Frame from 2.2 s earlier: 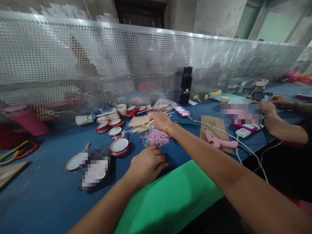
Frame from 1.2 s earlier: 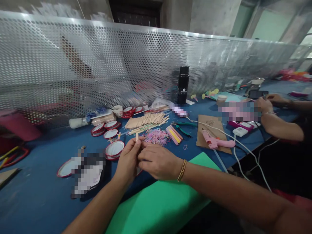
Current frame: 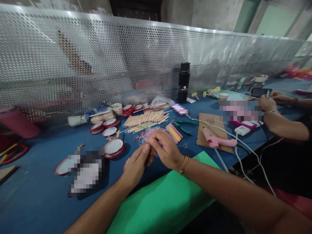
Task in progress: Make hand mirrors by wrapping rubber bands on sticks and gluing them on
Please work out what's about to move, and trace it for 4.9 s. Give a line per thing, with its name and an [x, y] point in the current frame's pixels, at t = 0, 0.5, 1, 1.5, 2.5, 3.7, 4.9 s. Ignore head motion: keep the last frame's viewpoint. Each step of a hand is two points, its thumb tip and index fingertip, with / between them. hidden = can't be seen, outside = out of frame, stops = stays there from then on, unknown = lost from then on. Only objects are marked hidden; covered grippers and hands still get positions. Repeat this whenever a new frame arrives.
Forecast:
wooden craft stick: hidden [151, 144] [147, 141] [147, 142] hidden hidden [154, 156]
pink marker pen: [171, 133] [171, 133] [167, 131] [167, 131] [162, 137] [168, 135] [165, 131]
left hand: [152, 145]/[153, 159] [156, 147]/[157, 156] [153, 145]/[155, 150] [152, 144]/[155, 150] [153, 148]/[150, 158] [146, 140]/[149, 135] [155, 143]/[160, 150]
right hand: [151, 140]/[150, 145] [154, 133]/[152, 141] [172, 135]/[173, 135] [169, 131]/[170, 129] [154, 132]/[153, 143] [153, 144]/[151, 134] [158, 127]/[155, 127]

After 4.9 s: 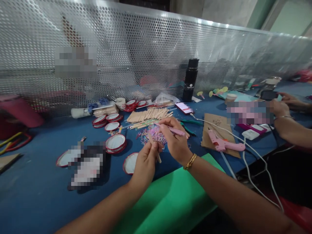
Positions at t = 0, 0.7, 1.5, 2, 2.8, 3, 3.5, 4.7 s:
pink marker pen: [171, 129] [180, 139] [173, 143] stops
left hand: [158, 141]/[163, 148] [166, 145]/[167, 156] stops
right hand: [163, 124]/[160, 125] [171, 135]/[171, 137] [165, 140]/[169, 144] [166, 139]/[169, 144] [166, 139]/[170, 144] [166, 139]/[169, 144] [165, 140]/[169, 145] [163, 140]/[168, 146]

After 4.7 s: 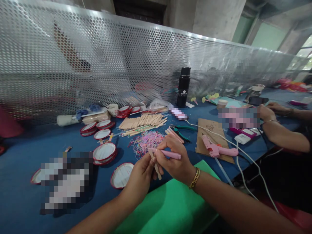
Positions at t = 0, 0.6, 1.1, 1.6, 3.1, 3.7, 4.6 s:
pink marker pen: [165, 153] [167, 152] [167, 153] [166, 153] [167, 151] [165, 147] [165, 153]
left hand: [160, 155]/[161, 166] [160, 155]/[161, 167] [160, 155]/[161, 167] [161, 155]/[162, 167] [159, 155]/[162, 170] [161, 158]/[164, 169] [49, 173]/[66, 164]
right hand: [156, 149]/[161, 155] [159, 148]/[162, 153] [159, 148]/[163, 153] [158, 150]/[162, 155] [156, 153]/[153, 145] [154, 153]/[157, 144] [152, 158]/[155, 149]

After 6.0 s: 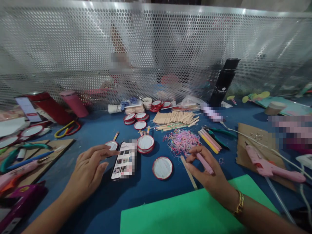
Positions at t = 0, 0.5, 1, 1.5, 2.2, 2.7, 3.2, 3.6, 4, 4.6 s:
wooden craft stick: [189, 172] [189, 172] [190, 172] [191, 172] [191, 172] [192, 172] [192, 172] [192, 171] [195, 169] [197, 162]
pink marker pen: [203, 161] [203, 162] [204, 161] [204, 161] [206, 161] [206, 161] [206, 161] [207, 161] [210, 157] [210, 148]
left hand: [107, 161]/[116, 154] [102, 170]/[113, 161] [101, 175]/[113, 165] [108, 166]/[118, 158] [112, 155]/[121, 151] [113, 153]/[122, 149] [109, 157]/[118, 154] [110, 156]/[123, 151] [181, 167]/[181, 164] [203, 157]/[203, 165]
right hand: [188, 164]/[191, 155] [188, 163]/[191, 155] [188, 163]/[192, 154] [189, 163]/[193, 154] [189, 163]/[193, 153] [190, 162]/[194, 153] [190, 162]/[194, 153] [190, 163]/[194, 153] [193, 157]/[198, 150] [195, 150]/[200, 143]

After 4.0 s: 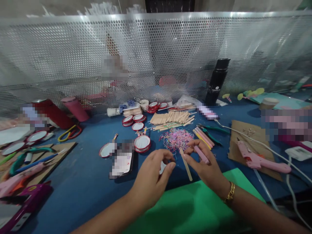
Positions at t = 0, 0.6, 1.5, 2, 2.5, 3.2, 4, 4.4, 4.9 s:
wooden craft stick: [186, 164] [188, 158] [186, 161] stops
pink marker pen: [200, 153] [201, 145] [199, 150] [199, 153] [198, 154] [200, 152] stops
left hand: [173, 163]/[174, 160] [194, 153]/[194, 161] [191, 154]/[190, 163] [192, 155]/[192, 165] stops
right hand: [184, 154]/[189, 147] [186, 147]/[192, 141] [193, 147]/[189, 144] [193, 149]/[193, 153] [192, 150]/[192, 155] [194, 147]/[194, 153] stops

